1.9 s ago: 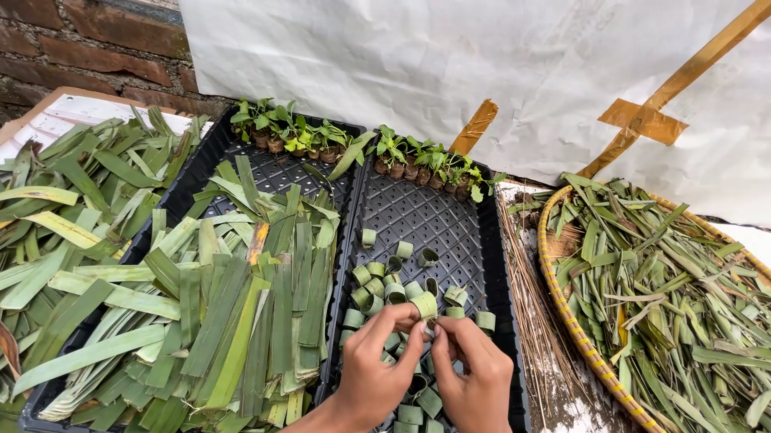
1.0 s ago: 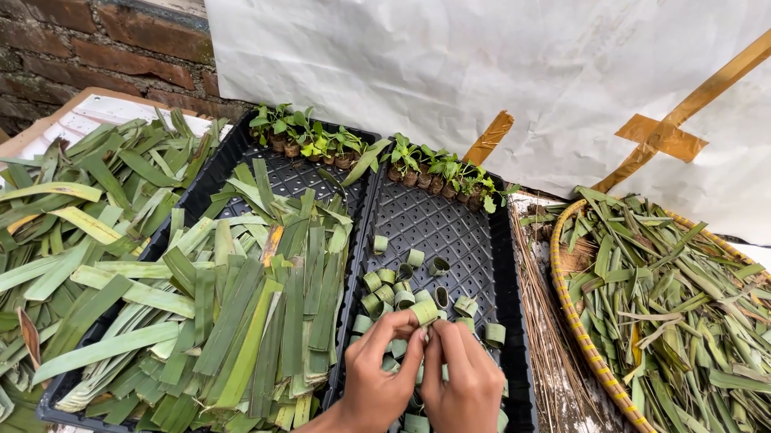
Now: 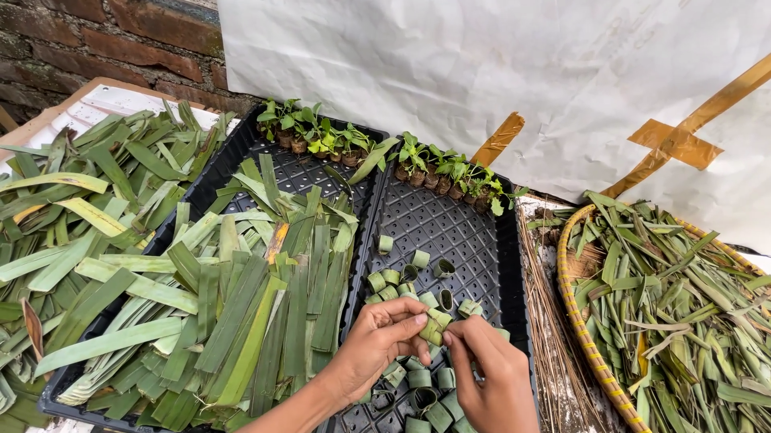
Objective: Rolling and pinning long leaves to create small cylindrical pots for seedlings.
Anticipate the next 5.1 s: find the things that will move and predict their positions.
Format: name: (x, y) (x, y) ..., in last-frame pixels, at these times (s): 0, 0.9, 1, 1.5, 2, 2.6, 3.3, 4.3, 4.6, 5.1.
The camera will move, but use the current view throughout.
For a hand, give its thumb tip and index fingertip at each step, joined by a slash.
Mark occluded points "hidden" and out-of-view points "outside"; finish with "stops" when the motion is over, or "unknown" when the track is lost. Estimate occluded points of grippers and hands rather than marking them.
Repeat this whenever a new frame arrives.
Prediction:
light green rolled leaf pot: (435, 326) (436, 314) (435, 315) (436, 315) (432, 317) (429, 310) (435, 325) hidden hidden hidden
left hand: (428, 320)/(432, 321) (433, 324)/(440, 318) (434, 327)/(439, 322) (439, 326)/(439, 328) (434, 326)/(432, 330) (432, 321)/(429, 327) (434, 327)/(430, 313) (277, 358)/(278, 336) (269, 350)/(262, 325) (268, 338)/(260, 333)
right hand: (449, 337)/(447, 345) (449, 325)/(449, 336) (449, 326)/(449, 338) (450, 325)/(449, 340) (444, 330)/(444, 343) (446, 330)/(451, 339) (441, 341)/(431, 309) (352, 337)/(341, 340) (335, 333)/(336, 332) (357, 358)/(354, 349)

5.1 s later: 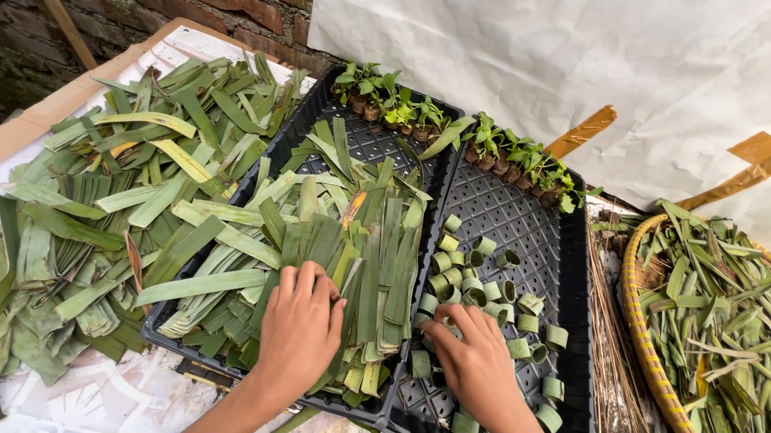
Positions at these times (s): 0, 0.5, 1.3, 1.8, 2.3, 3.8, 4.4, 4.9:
yellow-green leaf strip: (343, 262) (343, 262) (343, 262) (344, 295) (367, 263) (522, 337) (502, 343) (502, 335)
left hand: (341, 303)/(332, 297) (336, 301)/(330, 294) (314, 283)/(324, 258) (342, 296)/(336, 276) (353, 276)/(346, 280) (521, 325)/(530, 313) (498, 316)/(504, 337) (500, 315)/(502, 329)
right hand: (430, 336)/(427, 327) (445, 332)/(442, 308) (359, 279)/(361, 256) (367, 257)/(371, 258) (395, 254)/(401, 256) (537, 331)/(544, 304) (518, 337)/(523, 318) (512, 336)/(513, 317)

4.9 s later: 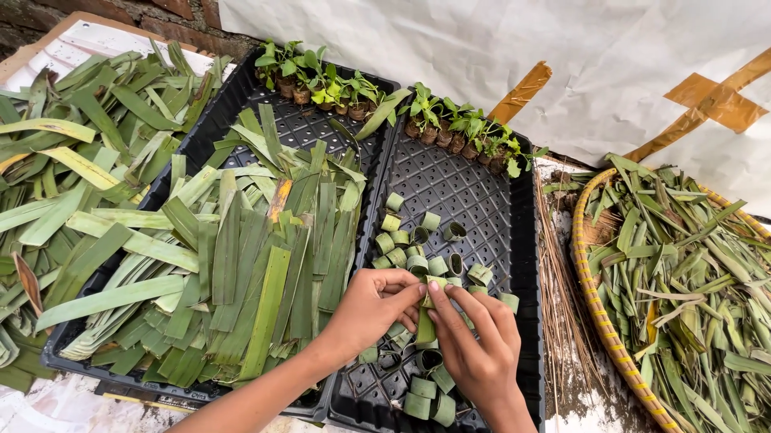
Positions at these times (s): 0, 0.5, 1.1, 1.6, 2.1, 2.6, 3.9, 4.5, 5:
yellow-green leaf strip: (429, 308) (427, 298) (450, 296) (450, 291) (410, 252) (407, 256) (415, 267) stops
left hand: (429, 288)/(433, 301) (421, 282)/(429, 297) (433, 292)/(437, 294) (442, 307)/(444, 303) (399, 262)/(404, 262) (398, 264)/(407, 257) (414, 284)/(412, 275) (415, 289)/(415, 286) (408, 274)/(416, 271)
right hand: (437, 307)/(434, 288) (420, 339)/(442, 295) (450, 303)/(449, 313) (448, 303)/(447, 311) (407, 294)/(404, 288) (401, 287)/(395, 286) (430, 290)/(425, 292) (429, 293)/(420, 297) (429, 289)/(418, 296)

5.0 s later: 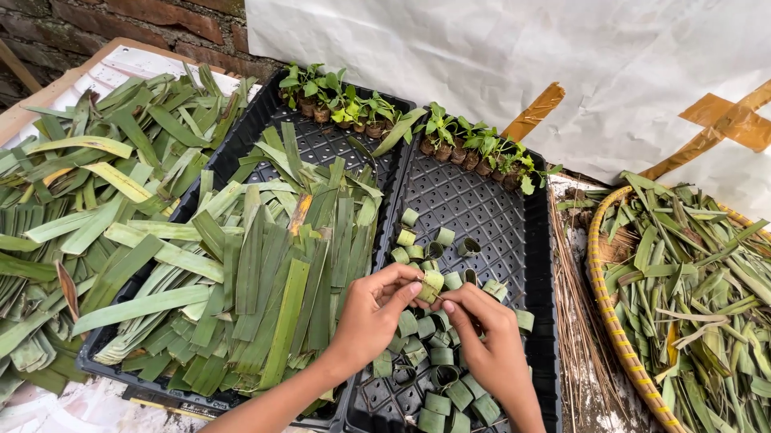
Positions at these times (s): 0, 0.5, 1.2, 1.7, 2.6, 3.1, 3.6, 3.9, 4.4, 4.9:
yellow-green leaf strip: (430, 286) (427, 296) (429, 288) (430, 299) (427, 289) (417, 278) (427, 306) hidden hidden hidden
left hand: (422, 288)/(431, 285) (421, 291)/(427, 291) (423, 296)/(429, 294) (429, 308)/(428, 312) (405, 308)/(426, 303) (417, 285)/(414, 275) (423, 305)/(429, 301) (425, 308)/(428, 306) (426, 314)/(425, 314) (396, 304)/(384, 280)
right hand: (444, 303)/(433, 310) (441, 308)/(433, 328) (437, 304)/(428, 314) (434, 316)/(442, 333) (435, 311)/(437, 313) (436, 310)/(429, 308) (456, 293)/(449, 293) (486, 294)/(483, 300) (505, 251)/(502, 259) (522, 247)/(508, 248)

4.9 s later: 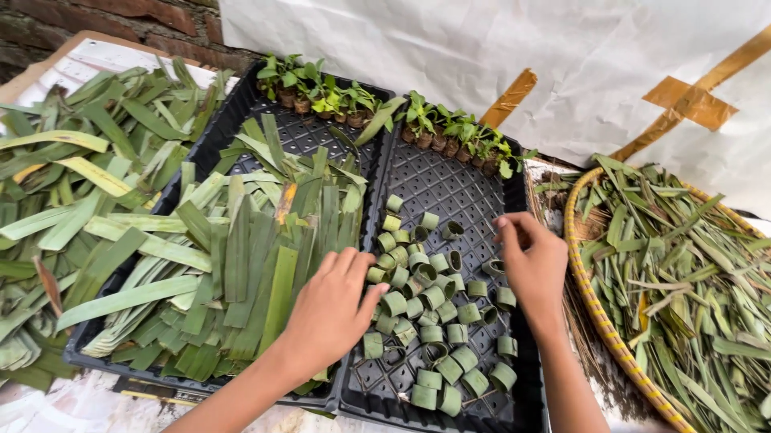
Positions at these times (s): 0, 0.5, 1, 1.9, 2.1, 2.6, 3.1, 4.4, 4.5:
broad yellowish leaf strip: (278, 301) (278, 301) (278, 301) hidden hidden (296, 300) hidden (297, 302) (297, 302)
narrow pale green leaf strip: hidden hidden (294, 284) (301, 266) (305, 273) (314, 225) stops
left hand: (385, 284)/(372, 263) (300, 309)/(304, 271) (269, 285)/(287, 247) (266, 304)/(247, 292) (277, 298)/(264, 282) (297, 295)/(295, 276) (293, 275)/(287, 281) (466, 286)/(467, 282) (468, 286)/(469, 283)
right hand: (502, 224)/(489, 226) (329, 295)/(327, 269) (316, 284)/(313, 277) (284, 276)/(294, 262) (303, 271)/(307, 263) (318, 250)/(320, 250) (357, 277)/(354, 274) (492, 284)/(495, 280) (491, 284)/(491, 276)

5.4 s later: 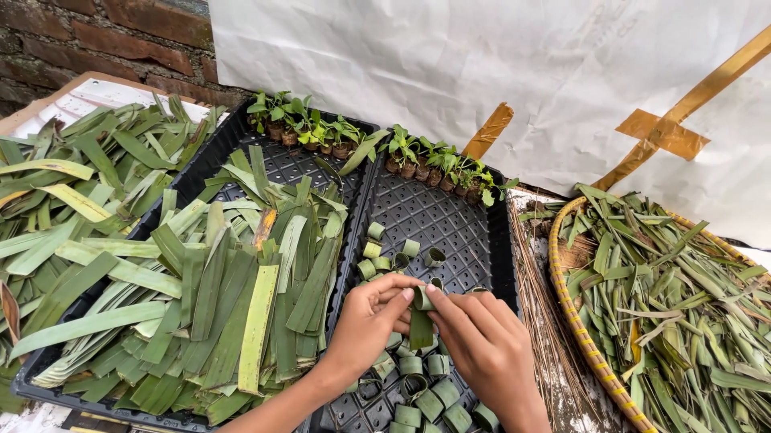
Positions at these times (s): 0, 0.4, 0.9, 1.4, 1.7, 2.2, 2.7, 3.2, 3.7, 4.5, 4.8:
grey-green leaf strip: (422, 313) (422, 302) (421, 300) (435, 305) (446, 296) (438, 299) (419, 289) (417, 291) (414, 288) stops
left hand: (413, 293)/(429, 288) (416, 293)/(425, 283) (414, 295)/(421, 285) (421, 306)/(432, 290) (434, 315)/(438, 299) (433, 309)/(434, 303) (416, 301)/(419, 300) (414, 299)/(419, 301) (411, 298)/(416, 296) (410, 290)/(410, 290) (411, 292)/(411, 291)
right hand: (433, 312)/(429, 288) (422, 318)/(422, 294) (427, 329)/(428, 316) (440, 317)/(445, 320) (452, 310)/(453, 314) (441, 314)/(444, 321) (479, 281)/(473, 282) (486, 264)/(486, 266) (476, 259)/(474, 262) (430, 305)/(426, 309) (431, 305)/(428, 313)

